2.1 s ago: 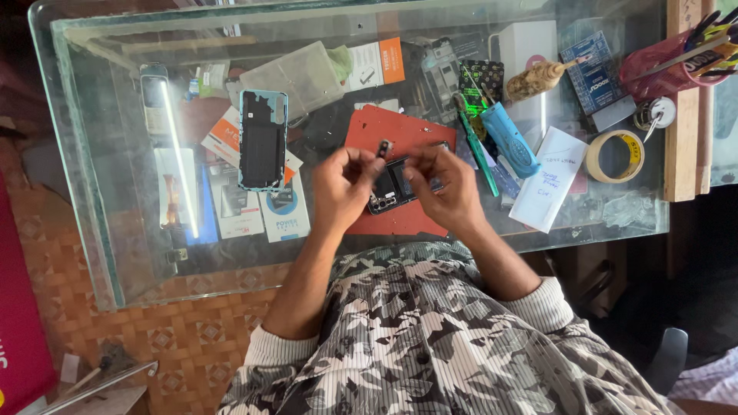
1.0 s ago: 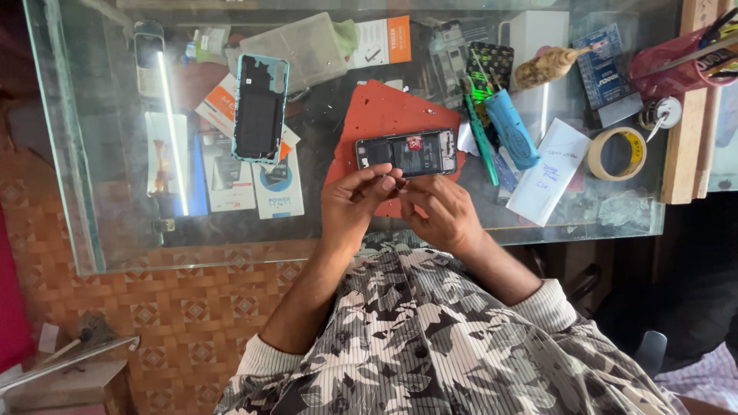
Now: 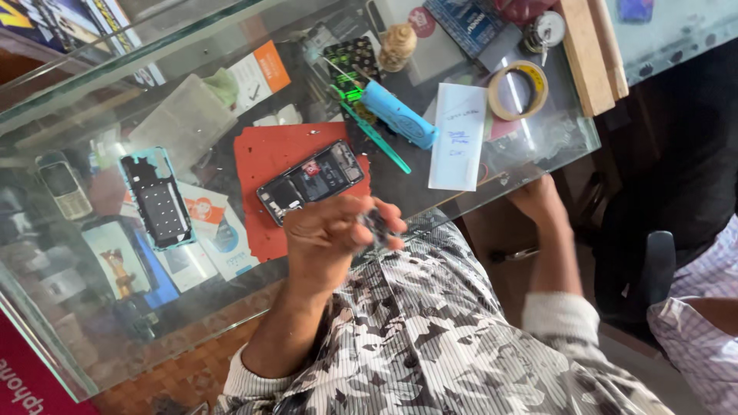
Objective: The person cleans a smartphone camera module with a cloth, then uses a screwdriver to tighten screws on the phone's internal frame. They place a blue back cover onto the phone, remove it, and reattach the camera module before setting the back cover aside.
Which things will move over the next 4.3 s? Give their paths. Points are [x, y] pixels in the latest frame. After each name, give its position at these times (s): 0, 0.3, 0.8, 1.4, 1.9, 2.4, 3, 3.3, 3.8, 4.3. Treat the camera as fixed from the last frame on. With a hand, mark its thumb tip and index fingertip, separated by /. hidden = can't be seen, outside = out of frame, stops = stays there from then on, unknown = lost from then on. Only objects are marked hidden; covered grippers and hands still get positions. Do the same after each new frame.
small black camera module cover: [377, 227] [368, 212] [330, 207] hidden hidden [368, 187] [355, 197] [353, 196] [350, 183] [367, 192]
green cleaning cloth: hidden hidden [489, 242] [418, 213] [433, 204] [428, 180] [403, 201] [418, 197] [415, 195] [407, 210]
left hand: [363, 239]/[369, 203] [360, 217]/[361, 188] [347, 207]/[351, 198] [417, 210]/[408, 194] [411, 184]/[403, 188] [399, 188]/[393, 185] [383, 191]/[382, 196] [378, 186]/[381, 190] [366, 187]/[358, 162] [367, 212]/[362, 159]
right hand: [506, 185]/[509, 170] [484, 122]/[487, 119] [517, 233]/[517, 232] [435, 202]/[447, 180] [428, 193]/[432, 188] [414, 192]/[412, 173] [395, 195]/[395, 180] [392, 191]/[397, 182] [390, 183]/[391, 173] [384, 198]/[381, 184]

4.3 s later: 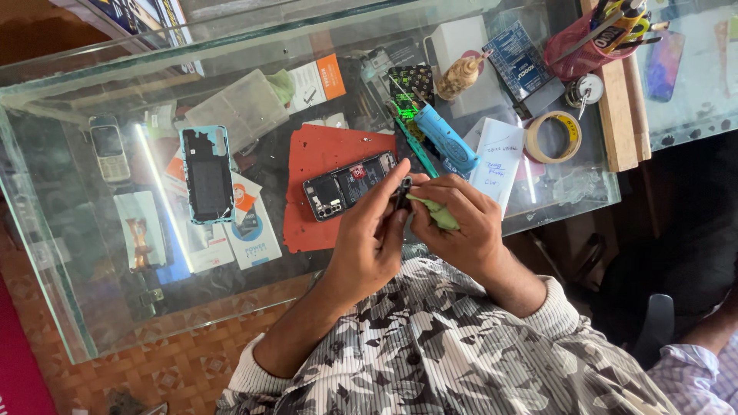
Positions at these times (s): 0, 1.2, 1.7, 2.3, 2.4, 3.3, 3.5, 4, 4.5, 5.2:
small black camera module cover: [404, 193] [409, 213] [410, 215] [409, 216] [412, 217] [411, 216] [414, 217] [407, 209] stops
green cleaning cloth: [439, 213] [438, 216] [439, 223] [440, 219] [444, 225] [444, 213] [444, 213] [439, 228] stops
left hand: [400, 212]/[405, 161] [400, 229]/[413, 182] [404, 230]/[414, 182] [404, 230]/[413, 185] [405, 232]/[415, 185] [404, 231]/[416, 183] [405, 232]/[416, 182] [402, 226]/[406, 181] stops
right hand: [417, 200]/[419, 186] [420, 211]/[423, 195] [422, 214]/[422, 198] [423, 213]/[426, 200] [423, 213]/[430, 200] [423, 204]/[429, 193] [423, 204]/[429, 193] [419, 219]/[421, 204] [421, 219]/[424, 206] [416, 224]/[421, 212]

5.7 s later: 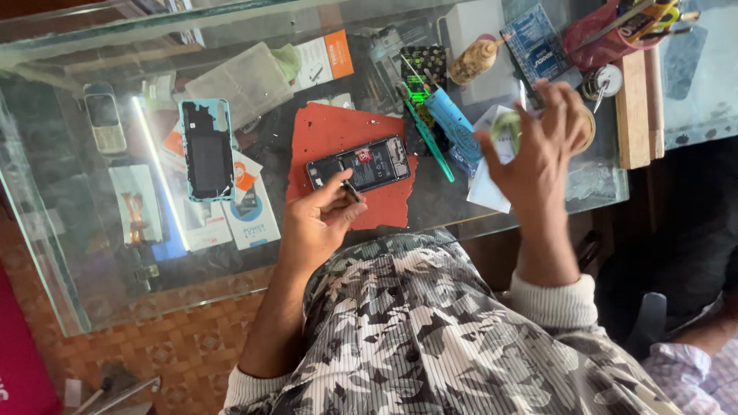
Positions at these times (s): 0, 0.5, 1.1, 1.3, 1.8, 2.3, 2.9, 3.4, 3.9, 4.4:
small black camera module cover: [353, 190] [336, 193] [332, 183] [356, 149] [359, 158] [399, 118] [392, 127] [392, 127] hidden hidden
opened black smartphone: [359, 166] [359, 166] [356, 166] [356, 168] [357, 170] [364, 168] [367, 178] [361, 178] [354, 148] [360, 148]
blue electric screwdriver: [454, 124] [454, 124] [454, 124] [454, 124] [454, 124] [454, 124] [471, 115] [432, 182] [417, 239] [419, 242]
left hand: [363, 206]/[353, 170] [322, 196]/[332, 203] [318, 198]/[310, 182] [328, 196]/[321, 182] [340, 191]/[337, 189] [352, 192]/[337, 165] [361, 202]/[338, 160] [334, 180]/[338, 164] [344, 201]/[318, 160] [346, 208]/[324, 169]
right hand: [488, 135]/[520, 110] [350, 204]/[340, 193] [347, 184]/[342, 174] [371, 152]/[369, 141] [373, 163]/[369, 153] [408, 123]/[410, 113] [460, 120]/[483, 94] [429, 198]/[426, 173] [411, 256]/[412, 210] [414, 257]/[419, 213]

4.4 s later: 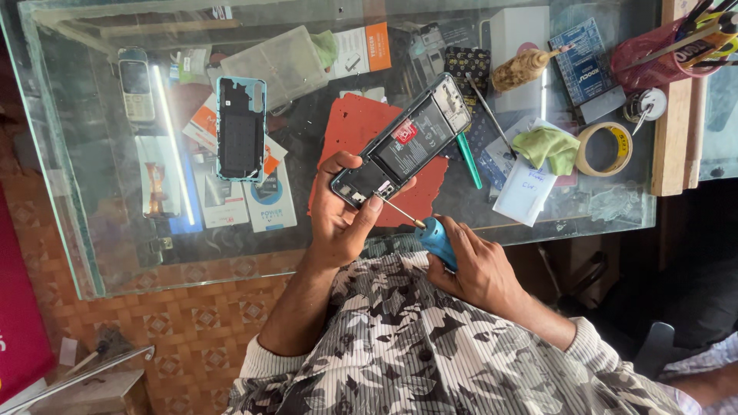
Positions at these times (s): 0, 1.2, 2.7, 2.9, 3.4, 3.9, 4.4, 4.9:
opened black smartphone: [400, 142] [402, 139] [396, 136] [397, 136] [399, 136] [397, 136] [395, 135] [353, 134]
blue electric screwdriver: [439, 243] [439, 243] [438, 242] [438, 242] [438, 241] [436, 243] [436, 244] [473, 177]
left hand: [378, 200]/[362, 158] [379, 200]/[355, 160] [384, 197]/[353, 159] [385, 198]/[354, 159] [386, 197]/[354, 158] [388, 195]/[353, 156] [390, 195]/[350, 158] [308, 158]/[317, 136]
right hand: [433, 258]/[444, 214] [432, 257]/[442, 212] [430, 257]/[442, 211] [429, 256]/[443, 211] [429, 256]/[442, 211] [429, 258]/[438, 214] [430, 259]/[438, 215] [459, 186]/[486, 149]

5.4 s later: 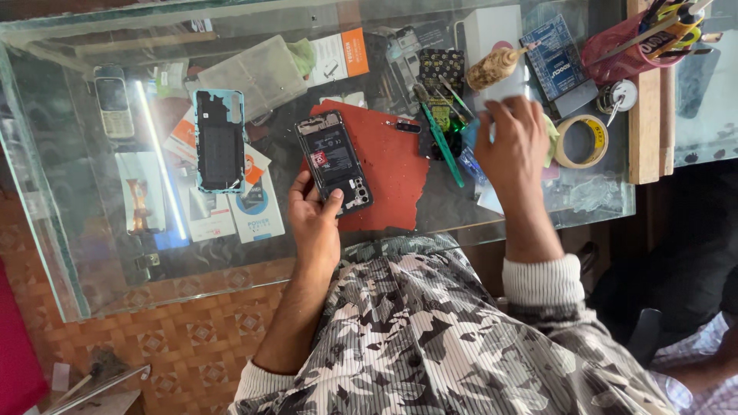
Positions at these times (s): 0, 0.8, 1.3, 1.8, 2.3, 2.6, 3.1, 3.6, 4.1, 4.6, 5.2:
thin metal pry tool: hidden hidden [426, 247] [409, 250] [401, 247] [403, 247] [395, 240] [402, 242] [411, 244] [460, 186] [508, 187]
left hand: [337, 191]/[313, 170] [346, 181]/[315, 160] [352, 181]/[305, 143] [353, 180]/[310, 144] [352, 180]/[314, 144] [353, 181]/[314, 143] [354, 180]/[315, 142] [354, 180]/[314, 141] [356, 180]/[315, 142] [349, 173]/[318, 164] [397, 199]/[398, 197]
right hand: [486, 117]/[489, 108] [470, 134]/[480, 138] [407, 214]/[396, 201] [391, 223]/[379, 203] [384, 223]/[373, 198] [387, 224]/[375, 197] [385, 221]/[374, 195] [385, 219]/[375, 195] [393, 220]/[382, 202] [451, 164]/[441, 147] [486, 169]/[477, 157]

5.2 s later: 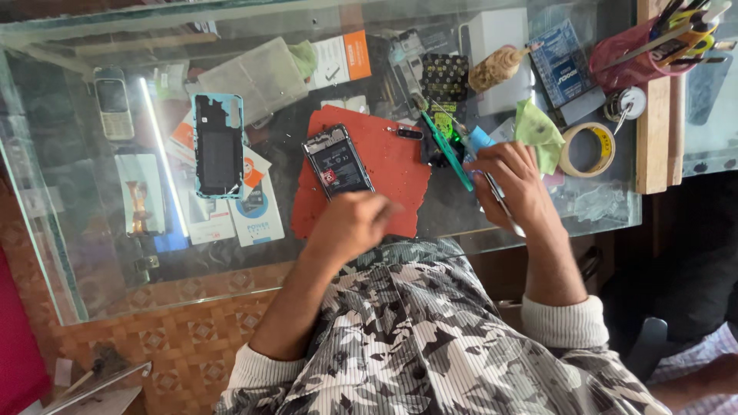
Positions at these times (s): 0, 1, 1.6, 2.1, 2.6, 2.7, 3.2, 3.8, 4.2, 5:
opened black smartphone: [340, 169] [339, 173] [343, 173] [353, 177] [391, 231] [379, 226] [356, 214] [363, 213] [367, 214] [359, 206]
blue electric screwdriver: [488, 148] [492, 149] [406, 215] [439, 208] [453, 183] [452, 180] [450, 219] [448, 218] [447, 220] [454, 213]
thin metal pry tool: [500, 199] [478, 199] [478, 199] hidden hidden hidden hidden hidden hidden hidden
left hand: [392, 207]/[393, 205] [370, 182]/[298, 150] [366, 160]/[311, 127] [331, 170]/[313, 160] [395, 212]/[404, 189] [382, 201]/[391, 185] [353, 197]/[359, 168] [359, 200]/[361, 182] [360, 202]/[366, 181] [350, 189]/[352, 159]
right hand: [481, 179]/[473, 167] [488, 152]/[502, 133] [385, 212]/[395, 195] [410, 202]/[425, 181] [422, 181]/[433, 153] [443, 171]/[432, 147] [451, 218]/[430, 201] [454, 236]/[437, 183] [452, 237]/[439, 184] [457, 229]/[446, 176]

